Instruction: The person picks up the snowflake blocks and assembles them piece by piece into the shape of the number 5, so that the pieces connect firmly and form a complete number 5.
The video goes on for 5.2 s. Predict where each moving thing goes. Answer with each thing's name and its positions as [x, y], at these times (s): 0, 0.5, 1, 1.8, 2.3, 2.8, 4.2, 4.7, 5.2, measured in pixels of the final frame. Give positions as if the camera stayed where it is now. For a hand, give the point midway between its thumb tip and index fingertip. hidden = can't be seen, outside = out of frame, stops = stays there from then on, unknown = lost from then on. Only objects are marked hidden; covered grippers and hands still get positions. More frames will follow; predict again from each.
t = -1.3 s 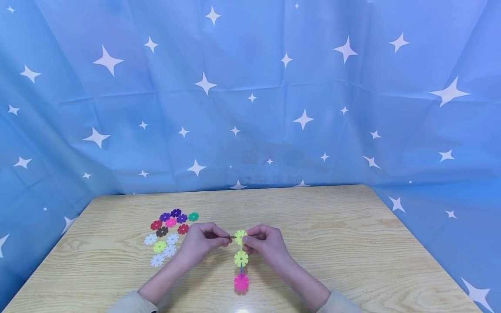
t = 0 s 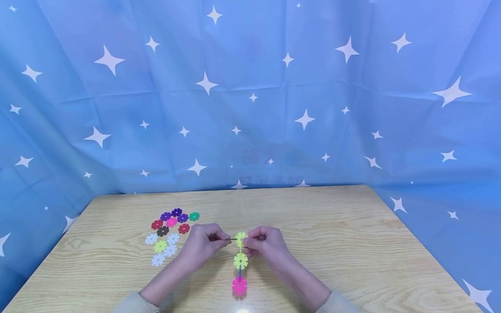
left hand: [235, 243] [238, 242] [238, 237] [239, 239] [239, 240] [233, 241] [178, 252] [180, 251] [182, 252]

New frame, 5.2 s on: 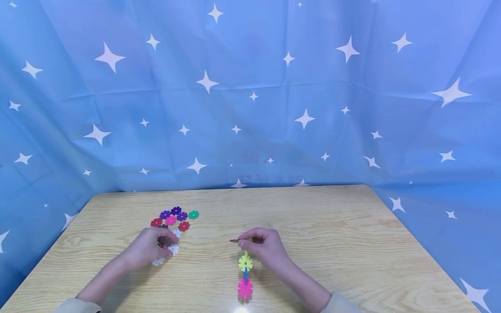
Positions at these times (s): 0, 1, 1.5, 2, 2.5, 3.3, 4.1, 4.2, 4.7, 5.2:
white snowflake block: [173, 249] [187, 252] [212, 247] [221, 247] [222, 248] [222, 248] [223, 247] [224, 247] stops
left hand: [182, 251] [198, 249] [219, 245] [228, 244] stops

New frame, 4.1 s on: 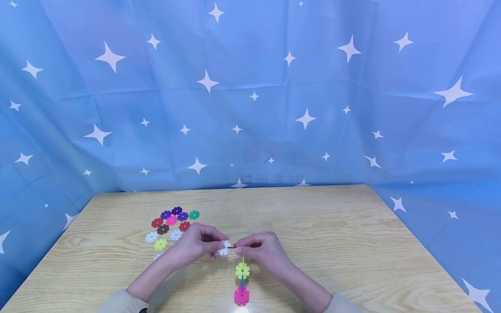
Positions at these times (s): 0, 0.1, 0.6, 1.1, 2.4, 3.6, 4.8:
pink, blue and yellow snowflake block chain: [242, 270] [243, 269] [241, 269] [244, 271] [247, 278] [248, 280] [249, 274]
brown snowflake block: [233, 247] [233, 246] [235, 245] [237, 246] [239, 253] [240, 256] [244, 250]
white snowflake block: [224, 248] [225, 247] [225, 244] [228, 245] [230, 253] [230, 256] [235, 248]
white snowflake block: [175, 235] [175, 235] [175, 235] [175, 235] hidden [179, 238] [218, 246]
left hand: [232, 244] [232, 244] [230, 242] [232, 242] [190, 233] [189, 241] [225, 247]
right hand: [241, 248] [241, 247] [243, 245] [236, 244] [237, 254] [238, 257] [242, 250]

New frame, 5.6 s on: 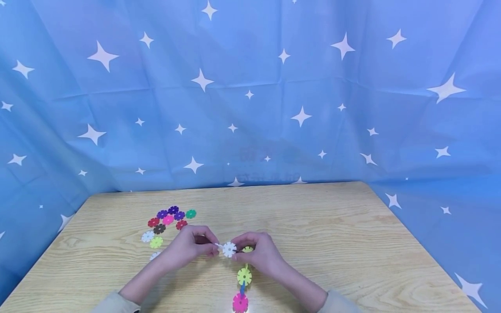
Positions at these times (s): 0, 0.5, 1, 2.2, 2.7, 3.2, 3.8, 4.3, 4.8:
white snowflake block: [154, 256] [154, 256] [154, 256] [154, 256] [154, 256] [156, 257] [162, 252] [183, 251] [200, 249]
left hand: [224, 248] [222, 248] [223, 248] [213, 245] [169, 243] [164, 258] [174, 256] [192, 248] [208, 246]

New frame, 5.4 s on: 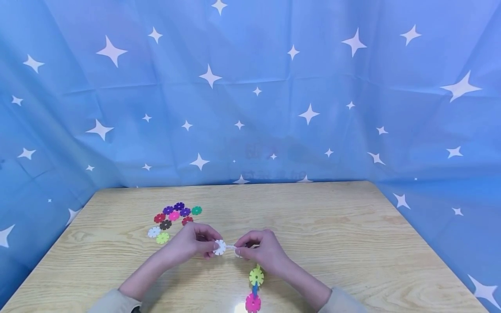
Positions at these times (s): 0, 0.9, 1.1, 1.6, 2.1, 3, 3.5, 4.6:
pink, blue and yellow snowflake block chain: [256, 276] [261, 276] [260, 278] [254, 277] [250, 296] [233, 288] [232, 288] [232, 292]
white snowflake block: [239, 253] [243, 254] [243, 254] [243, 248] [250, 262] [249, 260] [250, 261] [250, 264]
white snowflake block: [232, 247] [235, 249] [235, 250] [235, 243] [244, 254] [249, 249] [249, 250] [248, 253]
white snowflake block: [219, 247] [225, 248] [226, 250] [227, 240] [236, 246] [247, 238] [248, 240] [247, 242]
left hand: [226, 245] [232, 247] [233, 248] [232, 238] [240, 242] [190, 226] [194, 222] [196, 231]
right hand: [240, 250] [244, 251] [243, 252] [247, 242] [244, 243] [255, 235] [255, 238] [254, 240]

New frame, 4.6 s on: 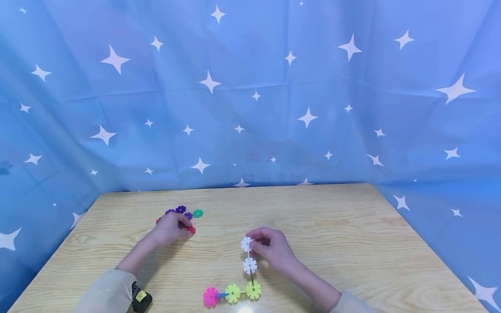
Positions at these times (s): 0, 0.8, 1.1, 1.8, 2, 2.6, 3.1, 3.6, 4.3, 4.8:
pink, blue and yellow snowflake block chain: [233, 293] [230, 294] [229, 295] [229, 293] [229, 293] [227, 289] [224, 291] stops
brown snowflake block: [252, 278] [248, 277] [247, 278] [248, 278] [248, 277] [246, 274] [244, 277] stops
red snowflake block: [191, 230] [191, 229] [191, 229] [190, 230] [195, 232] [221, 239] [229, 241] stops
left hand: [197, 233] [198, 232] [198, 233] [197, 234] [203, 233] [225, 240] [232, 244] [236, 248] stops

